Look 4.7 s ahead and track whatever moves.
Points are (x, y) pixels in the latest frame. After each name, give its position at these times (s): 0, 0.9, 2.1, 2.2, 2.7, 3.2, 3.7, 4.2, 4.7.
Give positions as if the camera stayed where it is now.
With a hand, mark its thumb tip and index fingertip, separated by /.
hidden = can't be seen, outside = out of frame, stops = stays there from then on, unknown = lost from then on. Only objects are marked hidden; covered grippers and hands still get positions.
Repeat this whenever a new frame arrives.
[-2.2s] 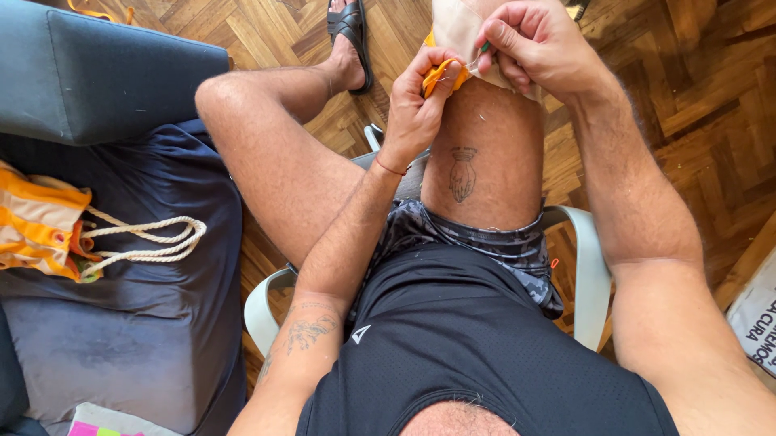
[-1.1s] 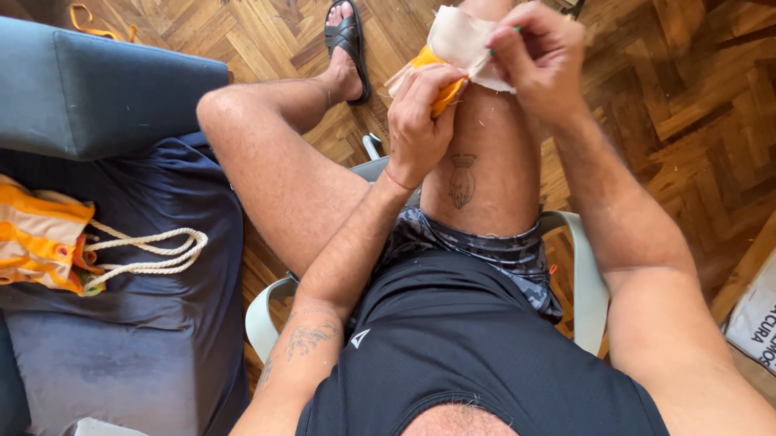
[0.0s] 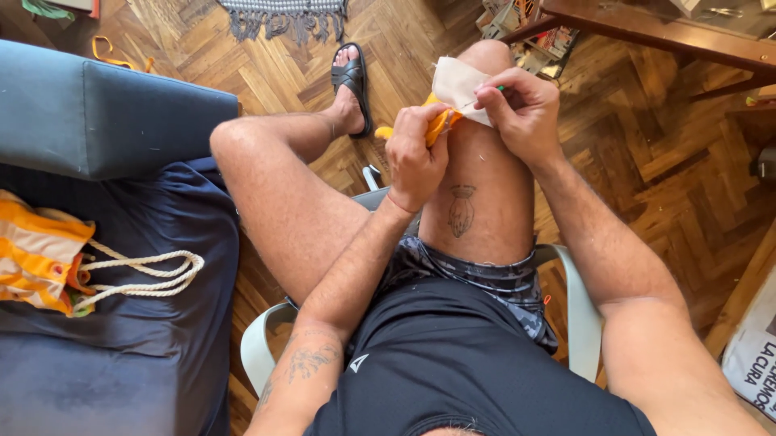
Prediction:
orange and cream fabric piece: (451, 97) (462, 70) stops
green-handled seam ripper: (485, 97) (493, 72) (494, 70) (493, 71) (494, 70) (492, 79) (491, 71) (494, 71) (486, 75)
left hand: (440, 119)/(446, 110) (448, 81)/(455, 73) (452, 80)/(451, 75) (452, 79)/(450, 75) (453, 80)/(451, 77) (452, 82)/(451, 80) (451, 83)/(451, 77) (451, 83)/(447, 79) (447, 99)/(444, 92)
right hand: (479, 90)/(481, 93) (507, 50)/(496, 69) (487, 55)/(486, 66) (487, 58)/(485, 66) (488, 57)/(486, 68) (498, 57)/(488, 76) (479, 62)/(477, 75) (491, 54)/(483, 71) (488, 50)/(479, 71)

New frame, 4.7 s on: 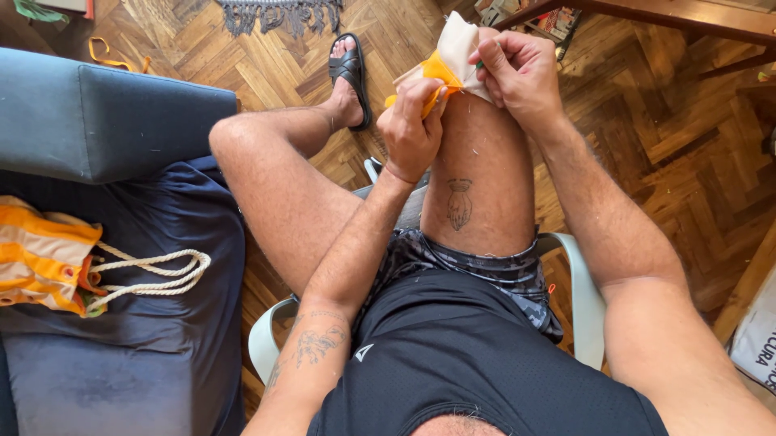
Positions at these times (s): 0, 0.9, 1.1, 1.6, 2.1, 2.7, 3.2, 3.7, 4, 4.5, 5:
green-handled seam ripper: (480, 65) (485, 70) (482, 74) hidden hidden hidden (468, 89) (467, 91) (476, 85) (478, 79) (478, 77)
left hand: (441, 92)/(438, 85) (441, 96)/(440, 87) (439, 95)/(437, 89) (438, 94)/(436, 88) (439, 93)/(436, 88) (437, 93)/(435, 87) (435, 93)/(434, 89) (437, 106)/(441, 96) (456, 108)/(458, 100) (452, 104)/(453, 99) (451, 102)/(452, 100)
right hand: (482, 40)/(473, 62) (478, 54)/(474, 72) (469, 62)/(468, 79) (493, 46)/(479, 69) (496, 45)/(482, 66) (491, 48)/(477, 71) (467, 74)/(457, 89) (467, 75)/(451, 73) (475, 65)/(464, 72) (476, 54)/(475, 70) (478, 53)/(475, 70)

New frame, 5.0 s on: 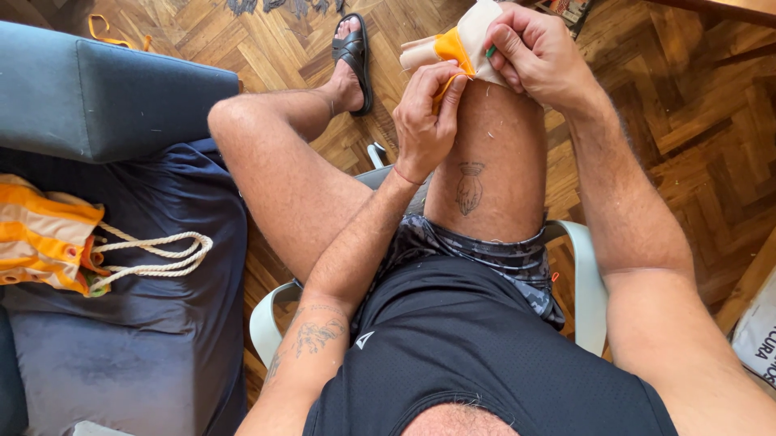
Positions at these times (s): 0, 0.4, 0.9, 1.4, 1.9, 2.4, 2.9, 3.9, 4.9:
green-handled seam ripper: (490, 53) (477, 71) (488, 53) (488, 53) (495, 58) (497, 56) (490, 64) stops
right hand: (490, 27)/(487, 46) (474, 50)/(473, 64) (489, 27)/(488, 43) (489, 27)/(488, 44) (499, 42)/(491, 43) (496, 57)/(496, 51) (490, 58)/(490, 58) (490, 48)/(493, 53) (490, 46)/(494, 50)

